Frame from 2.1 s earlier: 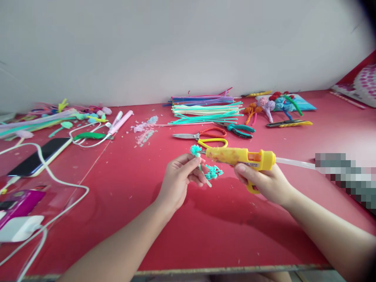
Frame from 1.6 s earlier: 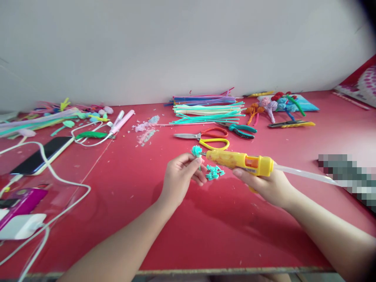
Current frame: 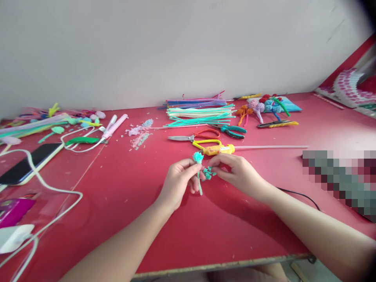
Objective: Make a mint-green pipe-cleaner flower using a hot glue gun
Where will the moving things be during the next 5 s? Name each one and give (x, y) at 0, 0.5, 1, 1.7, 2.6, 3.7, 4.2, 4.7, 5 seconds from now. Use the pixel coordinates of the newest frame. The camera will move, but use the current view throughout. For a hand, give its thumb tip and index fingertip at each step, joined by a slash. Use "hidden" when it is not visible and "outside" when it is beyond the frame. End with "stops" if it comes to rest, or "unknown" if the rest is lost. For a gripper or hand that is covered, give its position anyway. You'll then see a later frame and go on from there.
mint-green pipe-cleaner flower: (198, 159) (205, 166) (208, 168) (211, 172) stops
small mint-green pipe-cleaner petal: (210, 168) (214, 170) (214, 172) (215, 174) hidden hidden hidden hidden hidden
left hand: (201, 165)/(203, 172) (208, 173)/(205, 182) (209, 175)/(204, 186) (211, 181)/(207, 190) (209, 179)/(209, 189) stops
right hand: (216, 169)/(211, 170) (216, 171)/(221, 176) (223, 174)/(222, 179) (225, 178)/(224, 181) (223, 172)/(220, 170) (223, 174)/(220, 178) (222, 173)/(221, 177) stops

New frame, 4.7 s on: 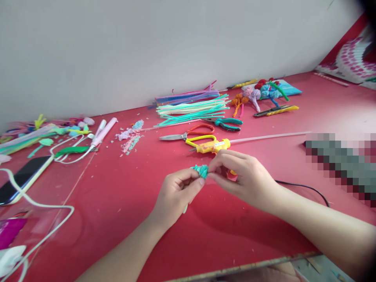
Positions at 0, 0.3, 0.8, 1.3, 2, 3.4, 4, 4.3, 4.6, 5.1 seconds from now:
mint-green pipe-cleaner flower: (203, 172) (204, 172) (205, 171) (204, 171) (204, 170) (199, 185) (190, 174) (191, 165) (183, 157) (177, 154)
yellow hot glue gun: (215, 146) (215, 146) (215, 146) (215, 146) (215, 146) (215, 146) (213, 144) (223, 132) (230, 133) (221, 161)
left hand: (203, 179)/(200, 190) (204, 180)/(200, 192) (205, 179)/(204, 189) (204, 178)/(206, 187) (201, 177)/(205, 186) (195, 187)/(208, 185) (190, 178)/(199, 181) (193, 173)/(195, 179) (189, 162)/(192, 168) (183, 161)/(184, 167)
right hand: (214, 175)/(214, 177) (215, 175)/(216, 180) (216, 174)/(218, 179) (215, 173)/(217, 178) (217, 176)/(216, 176) (225, 161)/(228, 164) (218, 149)/(228, 154) (225, 142)/(225, 146) (222, 152)/(222, 159) (216, 172)/(215, 179)

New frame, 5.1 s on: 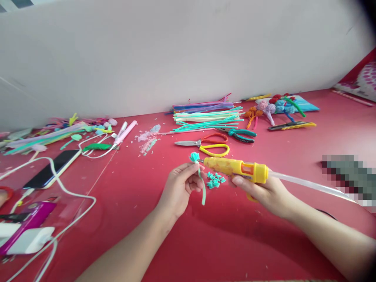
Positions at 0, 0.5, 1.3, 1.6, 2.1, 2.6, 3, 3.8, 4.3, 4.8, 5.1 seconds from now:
mint-green pipe-cleaner flower: (195, 158) (196, 160) (196, 160) (196, 160) (196, 160) (192, 157) (193, 157) (200, 161) (208, 167) (216, 174) (218, 176)
yellow hot glue gun: (241, 169) (240, 168) (241, 168) (241, 168) (240, 168) (238, 164) (233, 154) (229, 155) stops
small mint-green pipe-cleaner petal: hidden hidden hidden hidden hidden hidden hidden hidden (226, 171) (222, 177) (221, 178)
left hand: (200, 166)/(201, 172) (200, 167)/(203, 172) (200, 166)/(204, 172) (200, 166)/(204, 173) (201, 166)/(203, 172) (198, 164)/(198, 172) (197, 164)/(200, 169) (202, 167)/(207, 175) (210, 174)/(213, 181) (218, 183)/(219, 191) (219, 184)/(221, 193)
right hand: (234, 180)/(232, 186) (231, 177)/(234, 185) (231, 177)/(234, 183) (231, 177)/(235, 184) (231, 176)/(236, 185) (232, 171)/(234, 180) (232, 164)/(243, 169) (225, 178)/(227, 182) (230, 172)/(223, 171) (227, 177)/(226, 180) (227, 177)/(227, 180)

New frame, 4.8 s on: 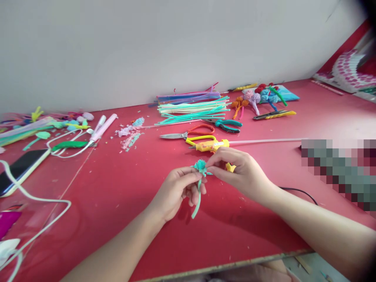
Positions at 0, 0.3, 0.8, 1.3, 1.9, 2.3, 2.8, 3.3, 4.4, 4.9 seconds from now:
mint-green pipe-cleaner flower: (200, 167) (201, 168) (203, 169) (200, 166) (200, 172) (200, 173) (197, 170) (185, 155) (179, 153) (179, 154)
yellow hot glue gun: (214, 146) (214, 146) (214, 146) (214, 146) (214, 146) (214, 146) (214, 146) (214, 145) (221, 156) (219, 156)
left hand: (202, 175)/(203, 183) (203, 176)/(205, 185) (204, 177)/(204, 187) (201, 175)/(203, 183) (193, 178)/(203, 180) (194, 178)/(202, 180) (191, 176)/(198, 181) (189, 161)/(194, 164) (183, 161)/(182, 163) (183, 161)/(182, 162)
right hand: (210, 168)/(209, 172) (210, 169)/(210, 172) (212, 169)/(212, 173) (216, 170)/(213, 170) (208, 177)/(210, 179) (209, 176)/(210, 179) (218, 157)/(222, 165) (217, 154)/(228, 158) (213, 166)/(214, 174) (211, 165)/(206, 164)

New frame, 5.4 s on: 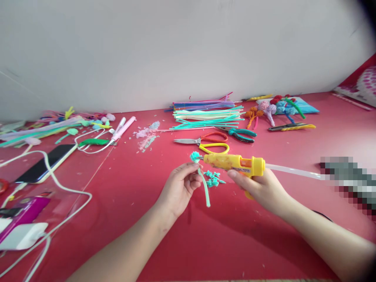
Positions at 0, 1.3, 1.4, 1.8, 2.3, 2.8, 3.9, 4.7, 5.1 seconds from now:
mint-green pipe-cleaner flower: (195, 158) (193, 155) (195, 156) (199, 159) (209, 167) (215, 173) stops
yellow hot glue gun: (238, 164) (230, 156) stops
left hand: (198, 166)/(197, 167) (197, 163)/(198, 166) (199, 164)/(200, 167) (202, 165)/(204, 170) (211, 174)/(212, 180) (218, 179)/(214, 186) stops
right hand: (228, 173)/(221, 171) (231, 162)/(245, 170) (232, 162)/(242, 166) (223, 179)/(225, 183) (228, 173)/(223, 174) (229, 179)/(226, 175) (230, 180)/(230, 177) stops

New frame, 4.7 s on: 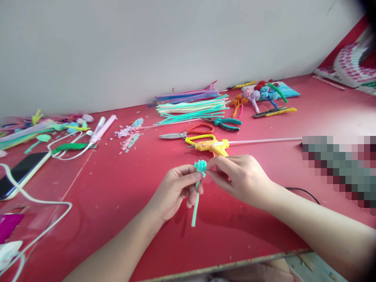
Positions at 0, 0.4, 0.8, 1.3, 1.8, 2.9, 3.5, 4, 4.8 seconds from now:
mint-green pipe-cleaner flower: (201, 167) (200, 167) (201, 168) (200, 168) (201, 168) (201, 177) (200, 176) (200, 177) (197, 171)
left hand: (202, 174)/(199, 181) (202, 174)/(200, 181) (202, 175)/(201, 182) (203, 176)/(203, 181) (202, 176)/(200, 182) (194, 180)/(203, 178) (193, 181)/(202, 178) (194, 181)/(203, 178) (199, 178)/(202, 179)
right hand: (212, 171)/(212, 172) (212, 170)/(211, 170) (213, 170)/(211, 171) (212, 170)/(210, 172) (213, 171)/(213, 171) (207, 182)/(210, 183) (209, 174)/(209, 180) (206, 179)/(209, 183) (213, 171)/(213, 172)

